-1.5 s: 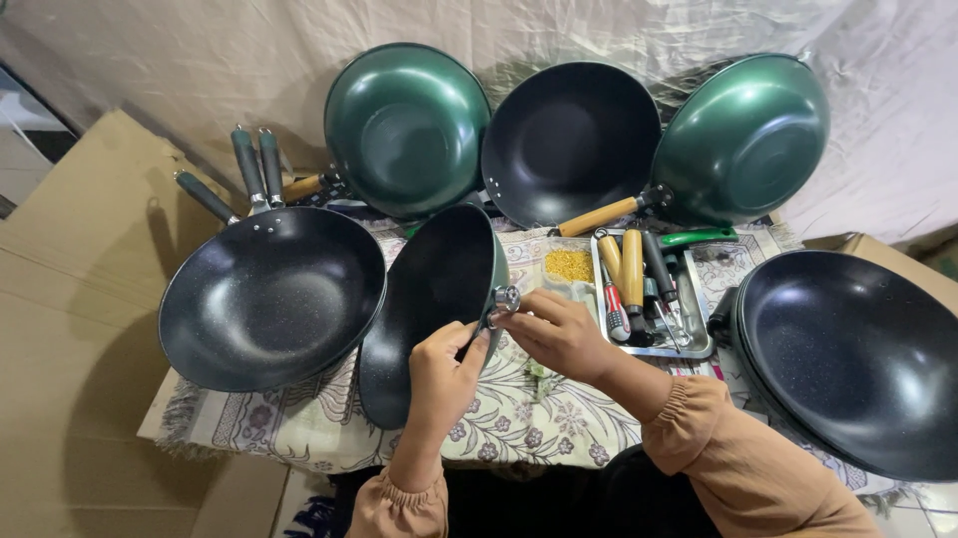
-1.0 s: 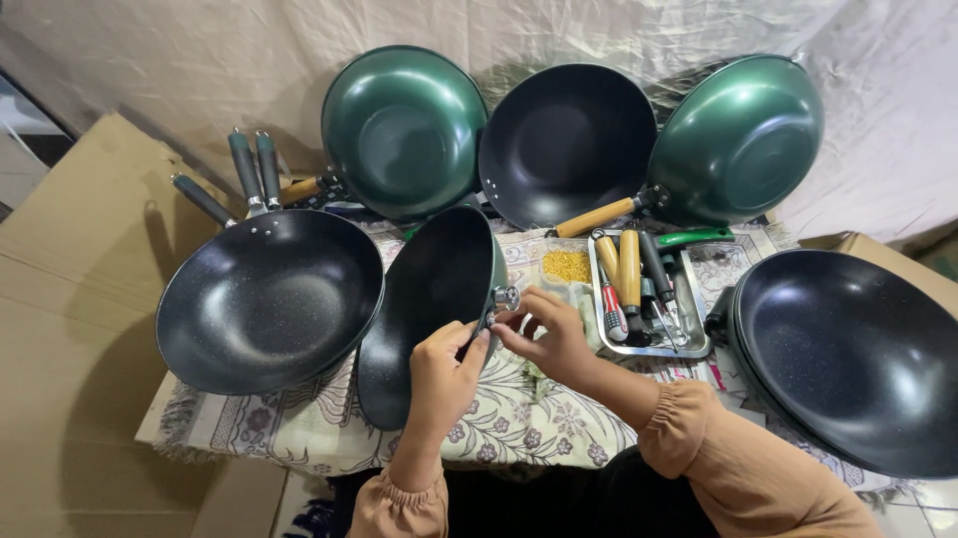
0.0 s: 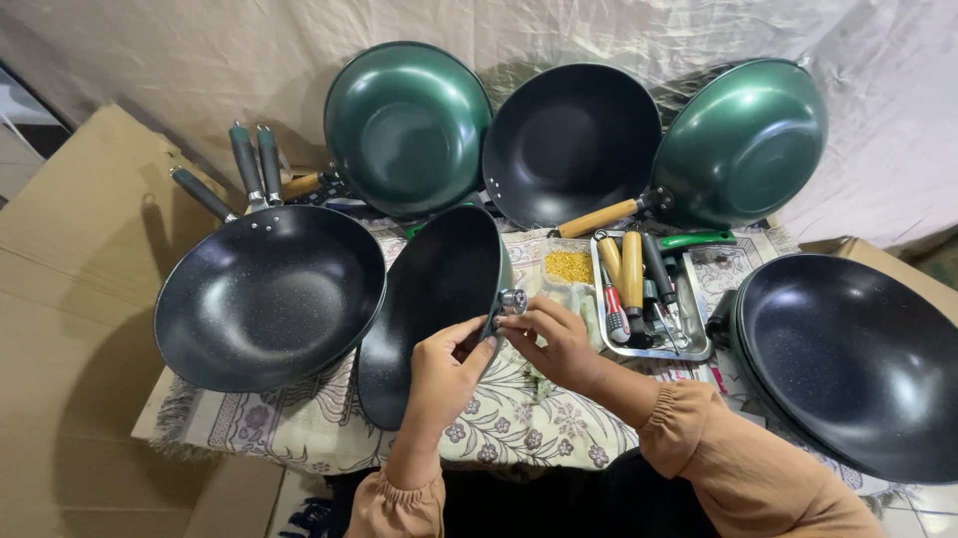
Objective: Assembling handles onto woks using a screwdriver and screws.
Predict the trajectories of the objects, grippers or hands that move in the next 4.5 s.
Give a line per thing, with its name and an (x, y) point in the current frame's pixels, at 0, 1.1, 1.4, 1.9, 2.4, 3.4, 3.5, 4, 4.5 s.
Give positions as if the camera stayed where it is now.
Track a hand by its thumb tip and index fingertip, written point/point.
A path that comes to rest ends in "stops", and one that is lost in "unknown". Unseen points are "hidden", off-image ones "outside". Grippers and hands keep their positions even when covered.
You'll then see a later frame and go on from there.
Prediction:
right hand: (503, 324)/(503, 321) (499, 327)/(501, 321) (498, 326)/(503, 320) (505, 322)/(503, 319) (501, 325)/(509, 324) (503, 327)/(506, 328) (505, 327)/(507, 330) (506, 326)/(508, 316) (533, 349)/(536, 326)

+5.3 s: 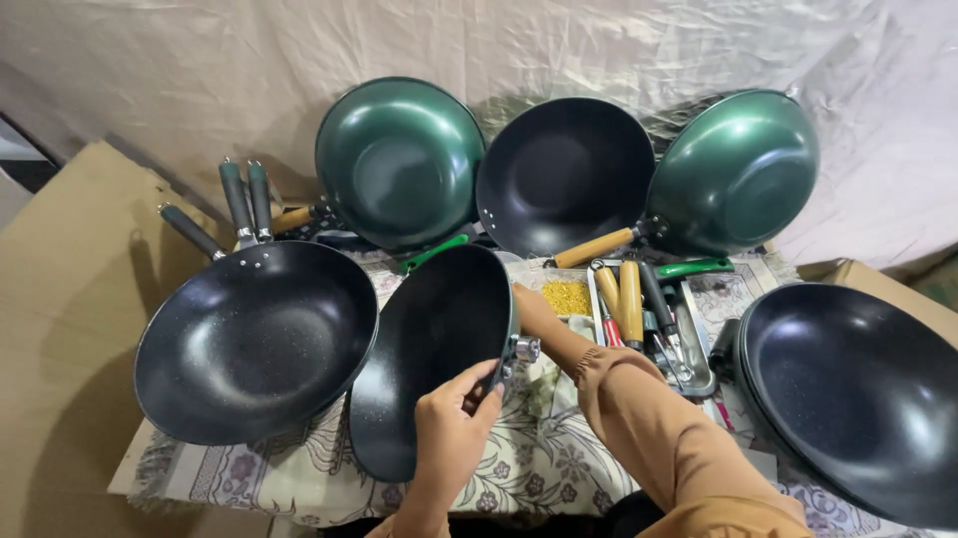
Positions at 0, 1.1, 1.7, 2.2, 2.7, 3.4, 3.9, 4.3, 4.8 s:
black wok with green outside and bare metal handle bracket: (431, 356) (458, 374) (495, 369) (493, 370) (497, 394) (506, 413) (521, 412) (520, 412) (531, 415)
left hand: (498, 394)/(496, 366) (539, 391)/(536, 372) (596, 405)/(577, 389) (552, 306)/(554, 270) (530, 302)/(528, 287) (461, 313)/(452, 310) (442, 330)/(430, 334) (440, 330)/(429, 333) (608, 326)/(614, 320)
right hand: (501, 305)/(504, 297) (549, 392)/(543, 358) (580, 368)/(578, 356) (575, 360)/(577, 345) (578, 354)/(583, 349) (582, 362)/(582, 333) (583, 346)/(585, 322) (581, 341)/(585, 321) (634, 327)/(642, 327)

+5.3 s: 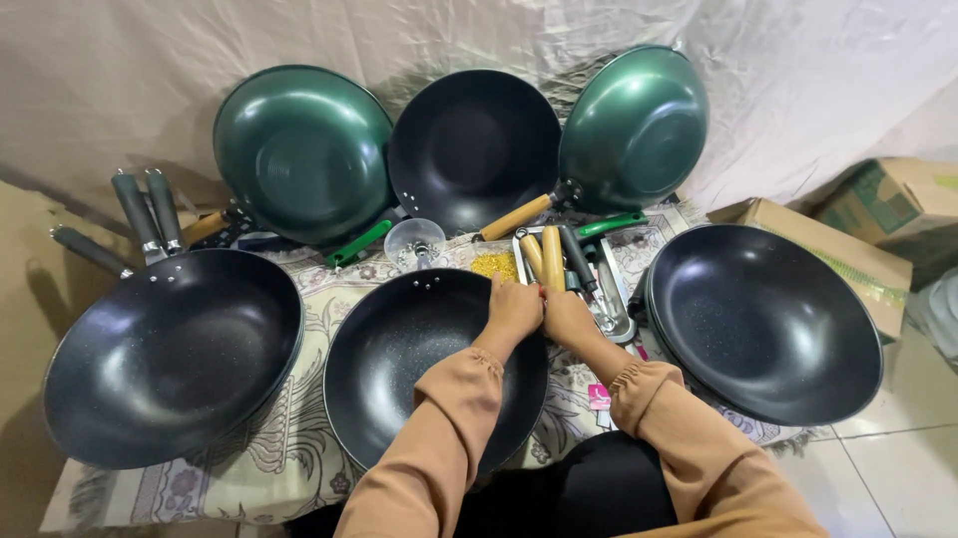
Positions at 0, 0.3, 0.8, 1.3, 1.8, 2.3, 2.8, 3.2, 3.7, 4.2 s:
screwdriver with red and white flag-pattern handle: (540, 291) (531, 296) (534, 276) (407, 334) stops
left hand: (538, 298)/(533, 298) (529, 289)/(530, 286) (476, 312)/(477, 315) (437, 302)/(440, 298) (433, 334)/(429, 331) (434, 336)/(429, 333) (436, 334)/(431, 334) (432, 345)/(424, 329) (431, 343)/(416, 324) (428, 347)/(415, 326)
right hand: (541, 313)/(545, 296) (532, 319)/(547, 298) (529, 269)/(546, 251) (416, 351)/(431, 322) (419, 356)/(432, 343) (418, 358)/(433, 347) (422, 356)/(432, 346) (422, 355)/(425, 346) (420, 368)/(440, 365) (427, 368)/(432, 370)

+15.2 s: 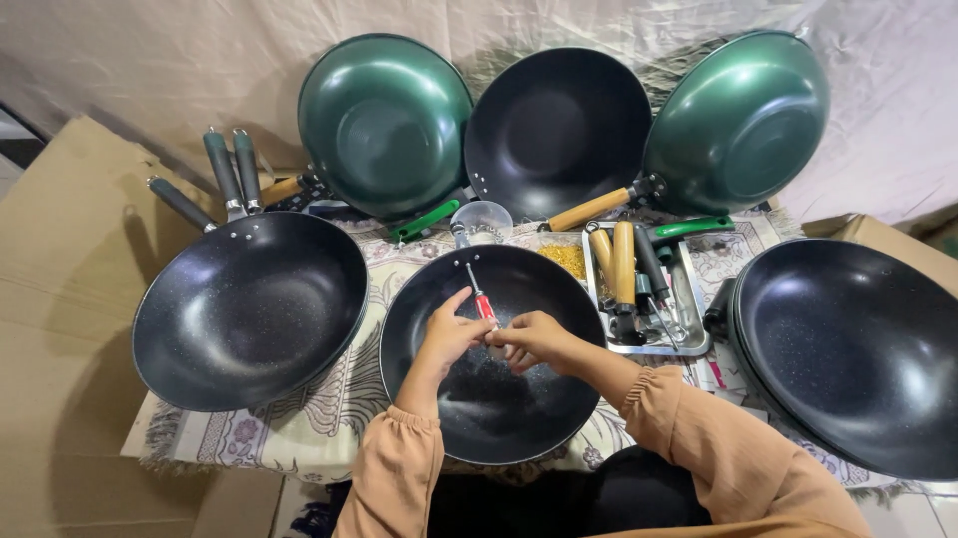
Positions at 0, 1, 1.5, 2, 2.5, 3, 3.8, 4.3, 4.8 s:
right hand: (488, 339)/(502, 348) (488, 346)/(497, 348) (490, 338)/(495, 345) (491, 337)/(498, 342) (489, 338)/(498, 344) (490, 339)/(498, 341) (492, 335)/(497, 340) (484, 346)/(499, 330) (487, 338)/(500, 322)

